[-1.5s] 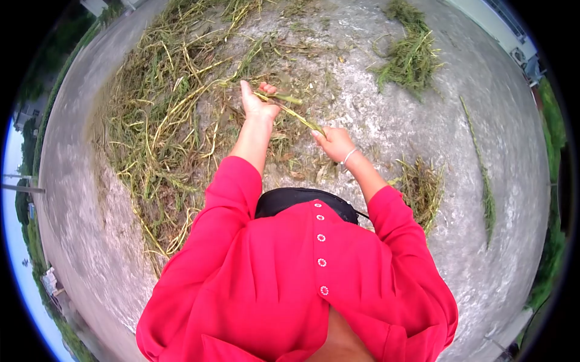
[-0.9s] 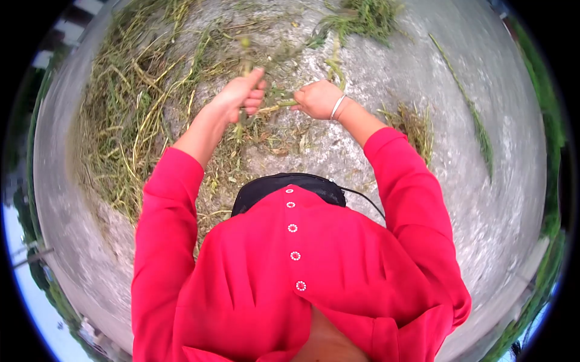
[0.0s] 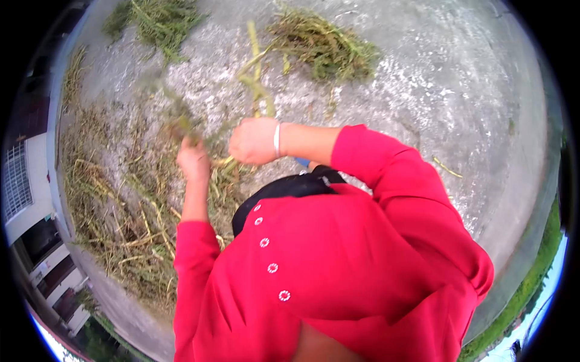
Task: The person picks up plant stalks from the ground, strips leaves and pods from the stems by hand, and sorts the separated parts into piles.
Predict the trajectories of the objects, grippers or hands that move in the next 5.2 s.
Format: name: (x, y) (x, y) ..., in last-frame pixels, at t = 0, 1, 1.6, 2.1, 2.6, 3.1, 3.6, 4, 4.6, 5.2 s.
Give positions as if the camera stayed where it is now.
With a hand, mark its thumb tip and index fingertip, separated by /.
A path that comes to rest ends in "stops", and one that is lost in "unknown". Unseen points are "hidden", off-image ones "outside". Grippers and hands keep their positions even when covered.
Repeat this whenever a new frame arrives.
thick yellow-green stalk: (254, 113) (432, 149) (451, 173) (451, 173) hidden hidden hidden hidden hidden hidden
leafy stalk top with pods: (177, 113) hidden (243, 68) (283, 103) (255, 67) outside hidden hidden hidden hidden
thin green leafy sprig: hidden hidden hidden hidden hidden hidden hidden hidden (201, 216) (211, 210)
left hand: (198, 135)/(195, 140) (133, 139)/(139, 149) (221, 97)/(223, 100) (244, 127)/(242, 122) (190, 119)/(182, 82) (232, 276)/(222, 274) (284, 288)/(285, 286) (293, 288)/(296, 286) (293, 291)/(298, 288) (303, 260)/(308, 256)
right hand: (245, 155)/(246, 149) (403, 144)/(405, 143) (401, 160)/(422, 136) (288, 117)/(289, 55) (290, 76)/(277, 60) outside (250, 135)/(247, 132) (220, 136)/(222, 130) (208, 193)/(210, 189) (218, 199)/(216, 198)

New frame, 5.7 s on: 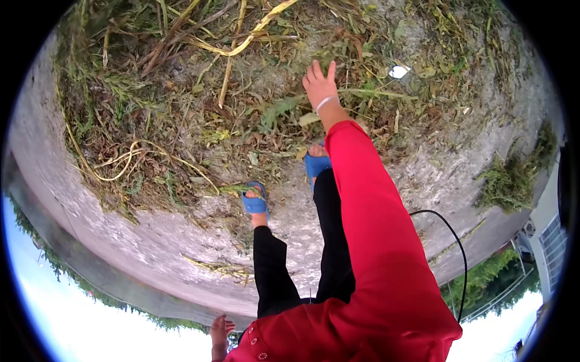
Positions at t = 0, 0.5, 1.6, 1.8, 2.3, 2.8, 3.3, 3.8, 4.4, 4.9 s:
thin green leafy sprig: (322, 95) (332, 134) hidden hidden hidden hidden hidden hidden (413, 358) (404, 330)
long bent stalk with pod-covered tip: (340, 59) (311, 164) hidden hidden hidden hidden hidden outside outside outside
left hand: (222, 319)/(225, 316) (211, 296)/(214, 292) unknown
right hand: (315, 90)/(306, 76) (344, 138)/(346, 127) unknown

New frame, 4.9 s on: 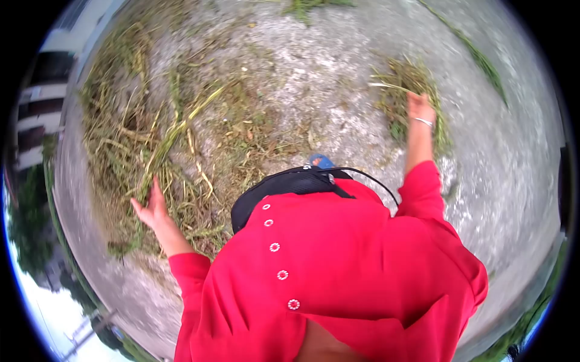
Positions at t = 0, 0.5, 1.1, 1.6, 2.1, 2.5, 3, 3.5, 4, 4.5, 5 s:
long bent stalk with pod-covered tip: (172, 136) (196, 119) (174, 155) (191, 86) (214, 57) (180, 79) (159, 94) (209, 75) (193, 98) (168, 201) (165, 269)
left hand: (130, 198)/(146, 184) (134, 191)/(140, 174) (124, 217)/(132, 197) (206, 144)/(201, 134) (213, 125)/(227, 124) (167, 135)/(188, 123) (159, 143)/(164, 139) (175, 140)/(178, 138) (176, 150)/(179, 142) (168, 211)/(158, 216) (151, 273)/(170, 269)
right hand: (422, 94)/(419, 94) (292, 54)/(283, 41) (233, 134)/(239, 130) (206, 90)/(215, 102) (226, 38)/(211, 57) (199, 51)/(184, 62) (256, 95)/(258, 103) (434, 94)/(438, 97) (221, 83)/(214, 73) (177, 182)/(177, 171) (167, 274)/(162, 259)

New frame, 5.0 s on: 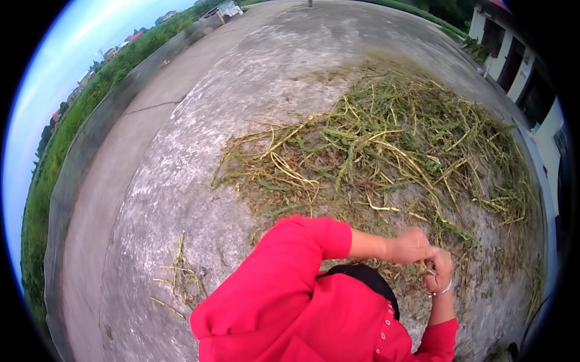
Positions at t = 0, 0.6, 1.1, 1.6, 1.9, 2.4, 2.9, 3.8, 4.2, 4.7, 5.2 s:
long bent stalk with pod-covered tip: (424, 262) (452, 287) (414, 318) (423, 335) outside outside hidden hidden hidden hidden hidden
forked yellow stalk with root: (290, 170) (290, 170) (290, 170) (290, 170) (290, 170) (290, 170) (290, 170) (290, 170) (290, 170) (289, 173) (280, 181)
left hand: (436, 252)/(416, 256) (364, 204)/(356, 192) (211, 235)/(210, 234) (243, 245)/(241, 242) (310, 238)/(309, 236) (337, 247)/(334, 245) (273, 236)/(272, 236) (213, 225)/(212, 228) (219, 221)/(217, 226) (208, 225)/(208, 229) (199, 244)/(199, 249)
right hand: (423, 270)/(429, 262) (454, 279)/(459, 278) (430, 316)/(430, 318) (438, 349)/(436, 348) outside outside outside (346, 258)/(348, 258) (348, 201)/(352, 201) (304, 180)/(309, 172) (288, 184)/(293, 185)

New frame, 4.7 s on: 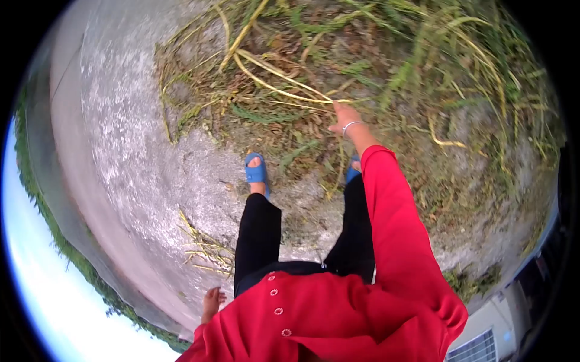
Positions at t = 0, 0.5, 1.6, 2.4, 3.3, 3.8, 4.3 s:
forked yellow stalk with root: (285, 86) (273, 98) (412, 53) (373, 305) (416, 340) (406, 333) (402, 328)
left hand: (218, 289)/(220, 287) (223, 301)/(226, 301) (159, 254)/(163, 241) (360, 361)/(375, 358) (423, 342)/(420, 350) (417, 310)/(419, 313) (415, 260)/(417, 275)
right hand: (331, 128)/(335, 100) (295, 130)/(304, 124) (251, 289)/(305, 288) outside outside outside outside

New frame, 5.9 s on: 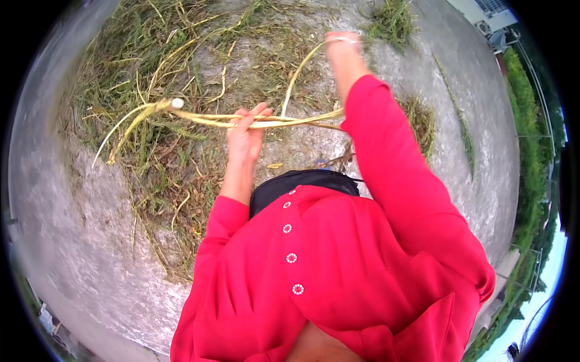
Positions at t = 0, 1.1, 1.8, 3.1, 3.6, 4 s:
forked yellow stalk with root: (254, 121) (275, 43) (312, 52) (196, 38) (295, 38) (222, 105)
withered brown branch with green tip: hidden (327, 88) (319, 96) (250, 56) (328, 58) (432, 65)
left hand: (254, 115)/(248, 110) (248, 71)/(251, 68) (251, 89)/(254, 85) (203, 83)/(199, 94) (226, 77)/(226, 72) (215, 141)/(209, 146)
right hand: (335, 44)/(341, 42) (469, 143)/(462, 145) (371, 45)/(365, 46) (427, 60)/(422, 63) (369, 42)/(362, 45) (456, 48)/(450, 47)

